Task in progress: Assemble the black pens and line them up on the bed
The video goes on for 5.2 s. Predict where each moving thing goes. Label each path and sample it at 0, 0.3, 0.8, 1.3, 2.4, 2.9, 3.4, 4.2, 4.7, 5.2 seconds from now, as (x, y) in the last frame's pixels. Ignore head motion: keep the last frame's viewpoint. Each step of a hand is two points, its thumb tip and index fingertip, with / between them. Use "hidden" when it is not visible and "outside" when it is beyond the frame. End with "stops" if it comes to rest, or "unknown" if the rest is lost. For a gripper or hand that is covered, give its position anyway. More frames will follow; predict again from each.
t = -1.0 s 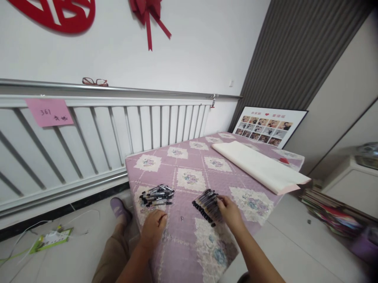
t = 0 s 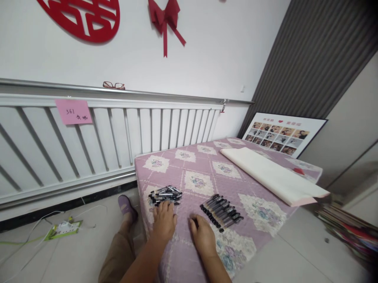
black gel pen: (169, 204) (170, 207) (176, 214) (178, 215) (181, 219) (182, 223) (182, 222) (183, 225) stops
left hand: (173, 215)/(174, 204) (173, 215)/(174, 206) (174, 216)/(175, 214) (176, 218)/(181, 213) (179, 222)/(183, 221) (182, 224)/(184, 224) (181, 224)/(184, 223) (183, 227)/(186, 226) stops
right hand: (192, 220)/(190, 219) (193, 220)/(191, 218) (195, 220)/(192, 215) (196, 217)/(193, 216) (195, 219)/(192, 216) (192, 224)/(190, 221) (192, 224)/(190, 222) (189, 227)/(187, 226) (188, 226)/(186, 228) (188, 227)/(186, 230)

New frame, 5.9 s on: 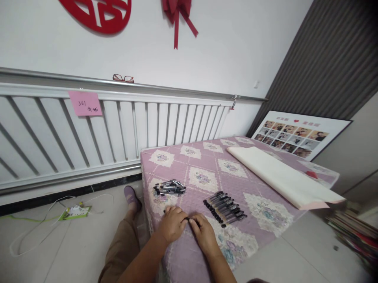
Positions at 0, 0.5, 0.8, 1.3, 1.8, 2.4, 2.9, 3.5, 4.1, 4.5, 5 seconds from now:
left hand: (186, 220)/(188, 220) (185, 217)/(187, 213) (184, 218)/(187, 218) (183, 217)/(186, 217) (183, 216)/(185, 215) (183, 216)/(186, 215) (183, 216)/(184, 214) (179, 202)/(182, 198) (182, 194)/(184, 193) (183, 197)/(186, 195) (186, 196)/(187, 192)
right hand: (191, 219)/(189, 222) (196, 216)/(194, 219) (197, 215)/(196, 225) (195, 216)/(194, 220) (196, 216)/(194, 216) (196, 216)/(195, 215) (198, 217)/(196, 212) (198, 216)/(195, 213) stops

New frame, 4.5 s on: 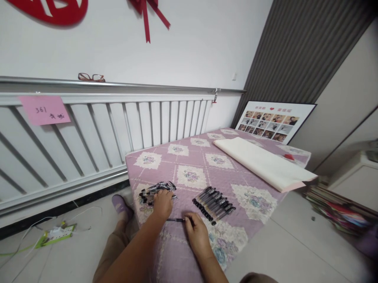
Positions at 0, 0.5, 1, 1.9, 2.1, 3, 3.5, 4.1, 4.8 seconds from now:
black gel pen: (175, 219) (176, 221) (177, 221) (177, 221) (174, 221) (171, 217) (172, 220) (175, 222) (188, 229)
clear pen cap with black clip: (174, 197) (174, 195) (176, 198) (191, 208) (191, 210) (192, 215) (182, 219) (183, 219) (201, 225)
left hand: (171, 199)/(174, 196) (173, 198)/(175, 193) (175, 197)/(177, 194) (173, 214)/(174, 208) (169, 222)/(171, 216) (164, 218)/(169, 218) (166, 222)/(170, 221) (167, 224)/(170, 224) (168, 220)/(170, 224)
right hand: (187, 218)/(184, 218) (188, 218)/(184, 217) (188, 216)/(186, 212) (194, 214)/(192, 211) (193, 214)/(193, 210) (197, 213)/(196, 210) (186, 217)/(185, 214) (186, 219)/(185, 214) (206, 221)/(204, 216)

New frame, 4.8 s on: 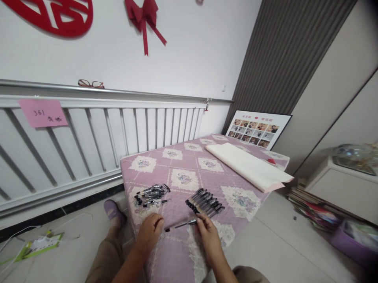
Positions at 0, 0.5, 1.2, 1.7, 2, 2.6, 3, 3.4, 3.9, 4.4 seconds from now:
black gel pen: (181, 225) (216, 212) (213, 213) stops
clear pen cap with black clip: (193, 222) (223, 206) hidden hidden hidden hidden hidden hidden hidden hidden
black gel pen: (156, 202) (156, 202) (156, 202) (156, 202) (156, 202) (157, 202) (157, 204) (158, 205) (161, 206) (164, 215)
left hand: (162, 219)/(164, 223) (162, 219)/(164, 223) (162, 218)/(163, 223) (161, 217)/(163, 223) (159, 218)/(162, 217) (158, 217)/(163, 217) (158, 217)/(162, 217) (158, 216)/(162, 217) (159, 217)/(164, 211) (160, 216)/(163, 215)
right hand: (198, 218)/(196, 215) (227, 201)/(226, 201) (220, 198)/(219, 201) (209, 199)/(207, 198) (178, 210)/(175, 210) (168, 202)/(164, 196) (168, 205)/(165, 201) (168, 205)/(165, 201) (170, 207)/(166, 205) (167, 214)/(164, 214)

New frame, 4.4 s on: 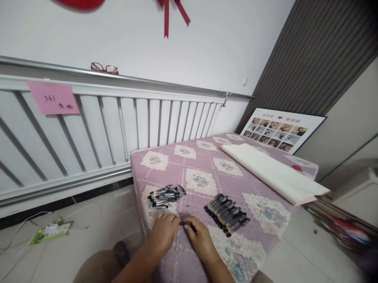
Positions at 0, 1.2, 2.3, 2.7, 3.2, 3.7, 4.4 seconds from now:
black gel pen: (181, 223) (170, 214) (171, 218) stops
small silver pen tip: hidden (186, 213) (180, 218) (180, 218) (182, 219) hidden hidden
left hand: (177, 224)/(180, 223) (169, 216)/(172, 219) (170, 219)/(173, 223) stops
right hand: (186, 224)/(182, 223) (185, 213)/(186, 212) (179, 218)/(180, 220) (179, 218)/(179, 220) (179, 219)/(179, 219) (179, 216)/(181, 227) (181, 216)/(179, 223)

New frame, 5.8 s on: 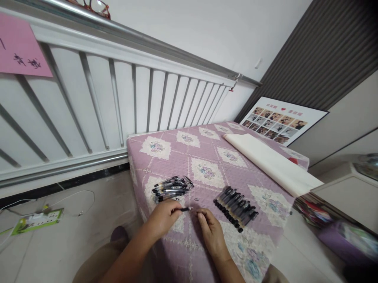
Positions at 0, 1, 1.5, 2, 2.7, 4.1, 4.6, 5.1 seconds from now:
black gel pen: (182, 209) (162, 184) (165, 191) (180, 206) (182, 212) (195, 213) (203, 217) (246, 210)
clear pen cap with black clip: hidden (168, 202) (178, 204) (200, 213) (193, 215) (205, 210) (212, 211) (256, 202)
left hand: (179, 211)/(182, 211) (163, 187)/(164, 186) (167, 192)/(170, 189) (176, 207)/(180, 207) (178, 212)/(182, 212) (184, 219)/(187, 218) (190, 222)/(191, 222) (174, 204)/(177, 203)
right hand: (197, 214)/(195, 216) (169, 205)/(167, 200) (180, 207)/(177, 202) (199, 213)/(198, 208) (191, 216)/(189, 211) (203, 210)/(204, 205) (206, 215)/(204, 212) (248, 201)/(260, 197)

